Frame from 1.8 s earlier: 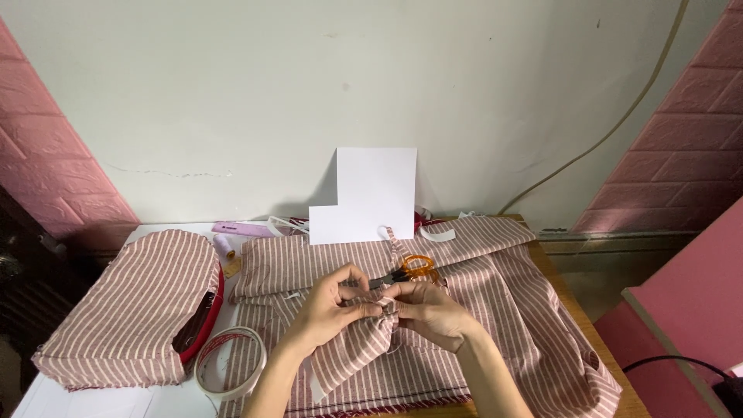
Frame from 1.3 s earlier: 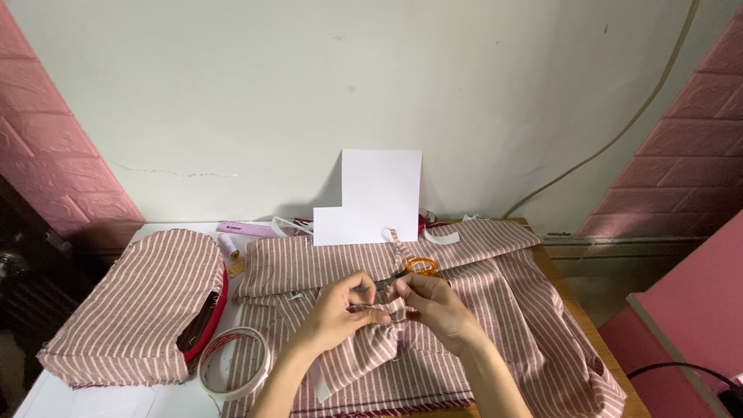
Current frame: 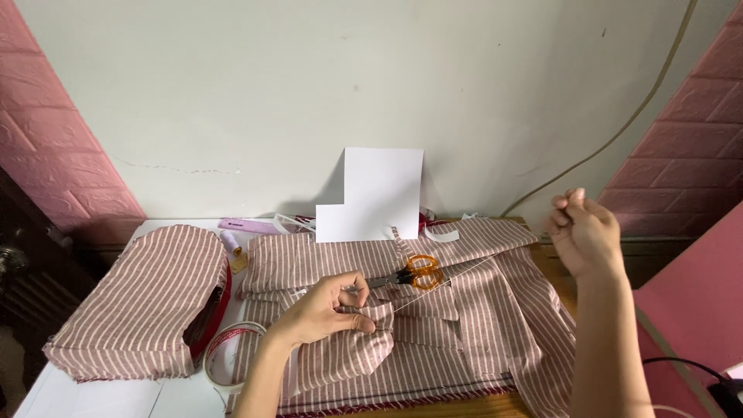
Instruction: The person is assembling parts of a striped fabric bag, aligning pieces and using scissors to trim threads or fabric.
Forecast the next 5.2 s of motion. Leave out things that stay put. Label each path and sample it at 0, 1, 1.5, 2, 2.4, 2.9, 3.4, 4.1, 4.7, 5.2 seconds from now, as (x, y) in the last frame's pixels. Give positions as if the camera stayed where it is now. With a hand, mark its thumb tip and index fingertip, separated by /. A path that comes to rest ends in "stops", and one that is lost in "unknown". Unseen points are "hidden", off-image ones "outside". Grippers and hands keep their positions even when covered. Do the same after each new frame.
small striped fabric piece: (346, 348) (355, 304) (359, 296) (364, 290) (366, 280) (363, 272) (381, 277) (381, 272) (392, 266) (389, 258)
small white paper card: (290, 374) (290, 374) (290, 374) (290, 374) (353, 336) (390, 300) (399, 296) (405, 297) hidden hidden
left hand: (372, 331)/(363, 310) (358, 273)/(349, 255) (355, 268)/(352, 267) (334, 354)/(290, 349) (320, 333)/(299, 336) (340, 302)/(332, 289) (351, 303)/(347, 298) (369, 283)/(364, 280) (367, 272)/(352, 268) (356, 255)/(353, 258)
right hand: (573, 192)/(566, 197) (385, 285)/(381, 285) (385, 283)/(383, 284) (350, 311)/(363, 279) (357, 316)/(355, 314) (355, 311)/(353, 304) (403, 276)/(407, 289) (404, 267)/(409, 286) (414, 268)/(411, 263) (418, 264)/(414, 260)

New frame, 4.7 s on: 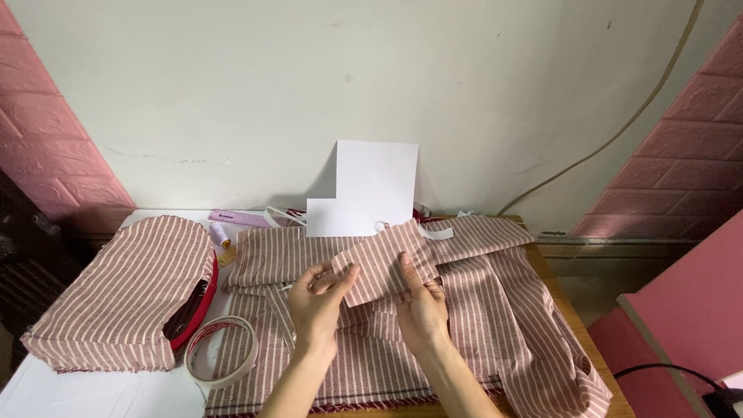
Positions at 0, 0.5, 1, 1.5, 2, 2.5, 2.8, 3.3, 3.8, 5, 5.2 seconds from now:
small striped fabric piece: (382, 264) (379, 256) (380, 258) (375, 261) (371, 266) (356, 255) (353, 256) (375, 247) (371, 254) (367, 296) (369, 297)
left hand: (355, 270)/(340, 265) (345, 252)/(342, 255) (344, 259)/(343, 251) (334, 254)/(322, 227) (329, 251)/(316, 236) (339, 257)/(343, 255) (359, 272)/(352, 262) (377, 294)/(370, 272) (375, 290)/(374, 271) (372, 285)/(370, 274) (370, 285)/(369, 274)
right hand: (405, 267)/(402, 261) (409, 263)/(406, 258) (411, 254)/(406, 252) (411, 258)/(403, 249) (410, 263)/(405, 271) (388, 272)/(385, 278) (386, 274)/(385, 272) (402, 266)/(395, 261) (398, 271)/(396, 265) (387, 275)/(382, 274) (390, 270)/(382, 270)

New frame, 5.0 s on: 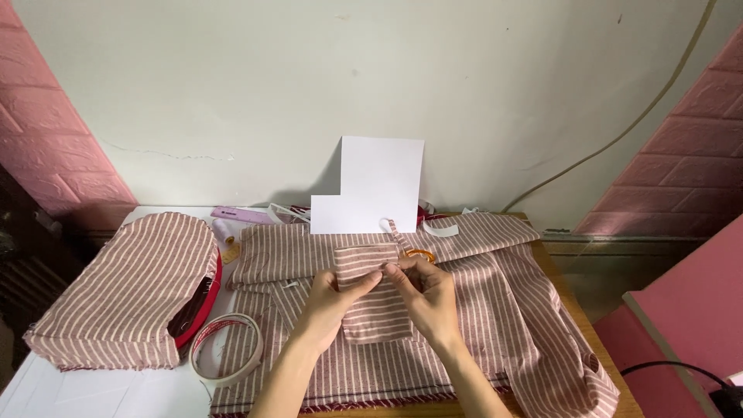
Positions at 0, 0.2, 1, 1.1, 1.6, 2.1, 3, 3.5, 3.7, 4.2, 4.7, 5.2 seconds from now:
small striped fabric piece: (373, 294) (375, 294) (328, 260) (318, 260) (328, 265) (345, 265) (346, 274) (367, 265) (369, 265) (369, 275) (388, 261) (385, 264)
left hand: (378, 282)/(375, 271) (376, 282)/(374, 271) (318, 243)/(313, 241) (308, 240)/(306, 239) (322, 251)/(314, 235) (362, 276)/(348, 261) (326, 253)/(324, 260) (314, 249)/(332, 247) (315, 251)/(337, 249) (339, 267)/(319, 262) (332, 266)/(327, 285) (349, 284)/(365, 262)
right hand: (392, 272)/(388, 271) (396, 267)/(387, 267) (438, 297)/(422, 272) (446, 307)/(425, 272) (440, 266)/(439, 256) (392, 275)/(386, 275) (376, 290)/(385, 301) (387, 275)/(386, 273) (406, 267)/(399, 266) (402, 266)/(430, 292) (426, 252)/(422, 255) (419, 252)/(418, 259)

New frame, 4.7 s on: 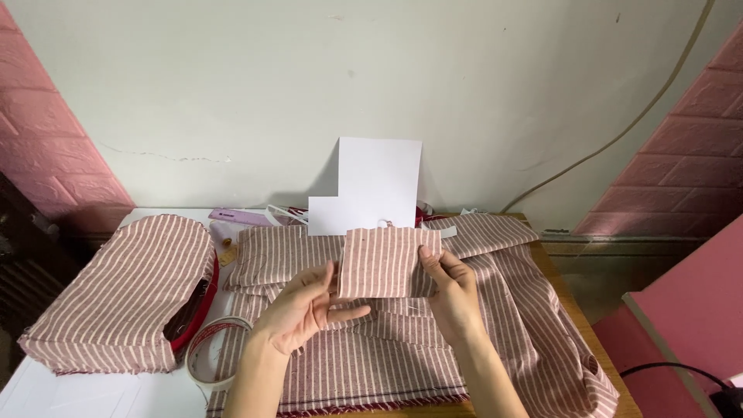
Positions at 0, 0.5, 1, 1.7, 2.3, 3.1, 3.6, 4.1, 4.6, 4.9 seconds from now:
small striped fabric piece: (387, 262) (383, 266) (388, 270) (366, 290) (317, 259) (340, 274) (352, 269) (352, 285) stops
left hand: (330, 268)/(325, 288) (347, 286)/(363, 264) (344, 289)/(345, 272) (362, 277)/(354, 271) (305, 253)/(300, 256) (328, 267)/(327, 260) (346, 280)/(360, 272) (333, 309)/(360, 301) (337, 309)/(356, 300) (339, 309)/(355, 302)
right hand: (424, 254)/(420, 256) (417, 253)/(416, 261) (422, 255)/(434, 280) (406, 265)/(396, 265) (446, 262)/(442, 233) (482, 238)/(474, 233) (430, 262)/(428, 248) (525, 234)/(527, 230) (460, 250)/(456, 245) (400, 277)/(383, 276)

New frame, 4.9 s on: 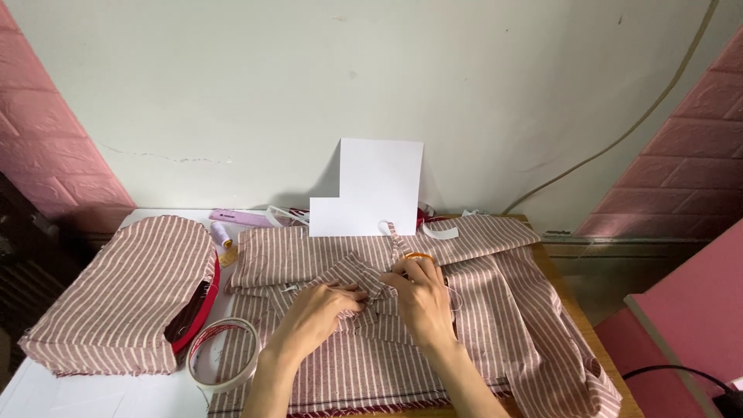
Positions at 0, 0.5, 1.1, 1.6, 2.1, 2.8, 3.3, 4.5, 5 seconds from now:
small striped fabric piece: (353, 284) (354, 285) (356, 297) (353, 305) (358, 316) (362, 322) (361, 314) (357, 315) (362, 325)
left hand: (340, 310)/(356, 303) (338, 310)/(357, 302) (339, 297)/(363, 278) (347, 280)/(349, 265) (356, 283)/(354, 270) (359, 292)/(362, 277) (365, 289)/(358, 273) (364, 287)/(362, 275) (367, 294)/(364, 282)
right hand: (401, 278)/(384, 276) (397, 279)/(385, 278) (398, 276)/(383, 278) (392, 292)/(382, 286) (394, 294)/(384, 293) (397, 299)/(385, 292) (409, 300)/(393, 283) (390, 300)/(377, 291) (395, 308)/(384, 299)

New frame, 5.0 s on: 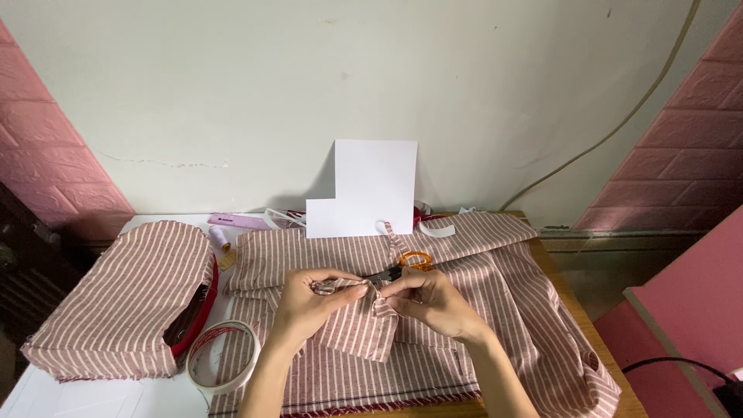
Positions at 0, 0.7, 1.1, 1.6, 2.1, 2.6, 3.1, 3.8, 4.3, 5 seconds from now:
left hand: (364, 293)/(361, 281) (367, 294)/(367, 284) (367, 297)/(368, 287) (364, 291)/(366, 282) (370, 296)/(370, 286) (366, 290)/(366, 285) (371, 300)/(374, 293) (369, 294)/(374, 289) (369, 287)/(367, 280) (376, 293)/(375, 285)

